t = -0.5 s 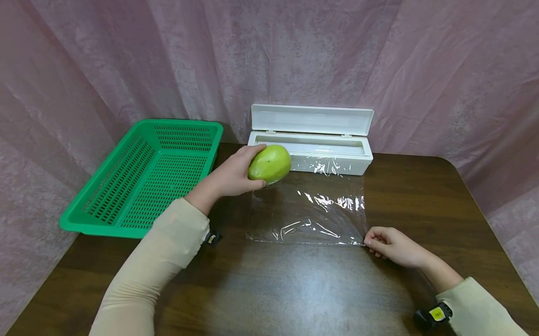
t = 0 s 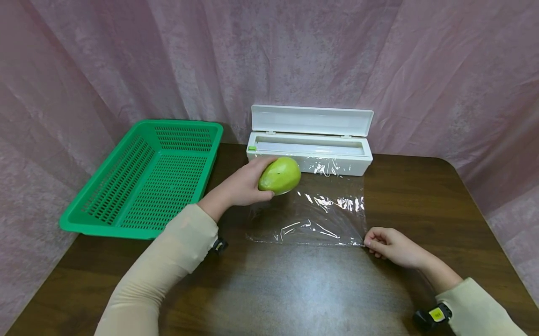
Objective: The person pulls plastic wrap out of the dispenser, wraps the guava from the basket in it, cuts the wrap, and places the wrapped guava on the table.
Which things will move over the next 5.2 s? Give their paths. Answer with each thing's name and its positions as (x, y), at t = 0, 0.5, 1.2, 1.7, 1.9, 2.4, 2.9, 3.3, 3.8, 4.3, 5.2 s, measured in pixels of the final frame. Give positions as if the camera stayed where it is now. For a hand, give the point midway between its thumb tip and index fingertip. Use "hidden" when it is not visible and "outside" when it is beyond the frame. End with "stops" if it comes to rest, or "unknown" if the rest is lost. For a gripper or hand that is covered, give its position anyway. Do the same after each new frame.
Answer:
green guava: (280, 175) (289, 187) (303, 197) (308, 202) (308, 202) (307, 195) stops
clear plastic wrap sheet: (308, 206) (308, 208) (309, 216) (309, 221) (309, 221) (309, 214) stops
left hand: (274, 175) (282, 185) (296, 196) (301, 201) (302, 201) (299, 194) (289, 196) (278, 201) (266, 222) (252, 237) (251, 232)

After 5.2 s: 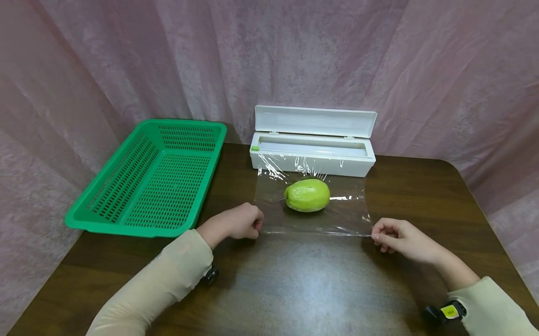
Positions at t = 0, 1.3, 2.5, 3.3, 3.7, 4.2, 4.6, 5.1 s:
green guava: (307, 196) (307, 196) (308, 196) (308, 194) (308, 192) (310, 190) (310, 186) (311, 184)
clear plastic wrap sheet: (312, 213) (311, 186) (310, 184) (308, 180) (310, 177) (311, 174) stops
left hand: (253, 232) (258, 197) (276, 182) (303, 208) (304, 205) (304, 194) (304, 186) (305, 185)
right hand: (370, 237) (343, 185) (308, 185) (308, 180) (309, 192) (308, 193) (307, 189) (308, 184)

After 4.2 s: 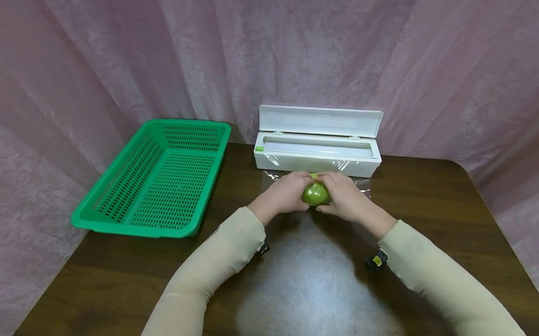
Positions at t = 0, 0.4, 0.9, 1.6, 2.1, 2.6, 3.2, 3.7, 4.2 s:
left hand: (308, 195) (308, 186) (309, 186) (312, 185) (311, 186) (312, 186) (313, 190) (313, 194) (313, 199)

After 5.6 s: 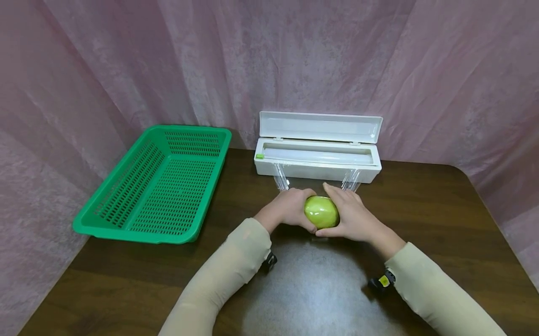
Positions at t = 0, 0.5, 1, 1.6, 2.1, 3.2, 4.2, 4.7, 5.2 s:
green guava: (321, 211) (317, 208) (316, 205) (318, 203) (319, 202) (318, 200) (317, 209) (317, 216) (318, 214)
left hand: (313, 213) (312, 211) (312, 198) (310, 202) (310, 201) (310, 202) (309, 212) (309, 219) (309, 218)

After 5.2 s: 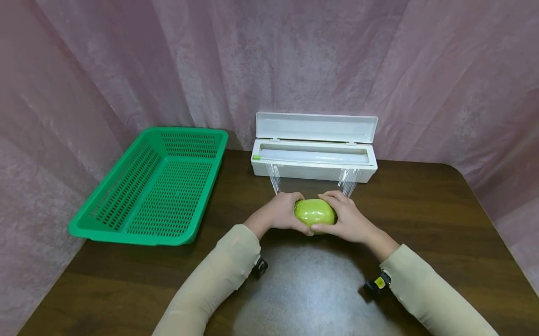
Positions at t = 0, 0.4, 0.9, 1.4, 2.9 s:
green guava: (315, 214) (315, 212) (314, 209) (314, 209) (312, 203)
left hand: (306, 218) (306, 215) (308, 206) (308, 208) (305, 203)

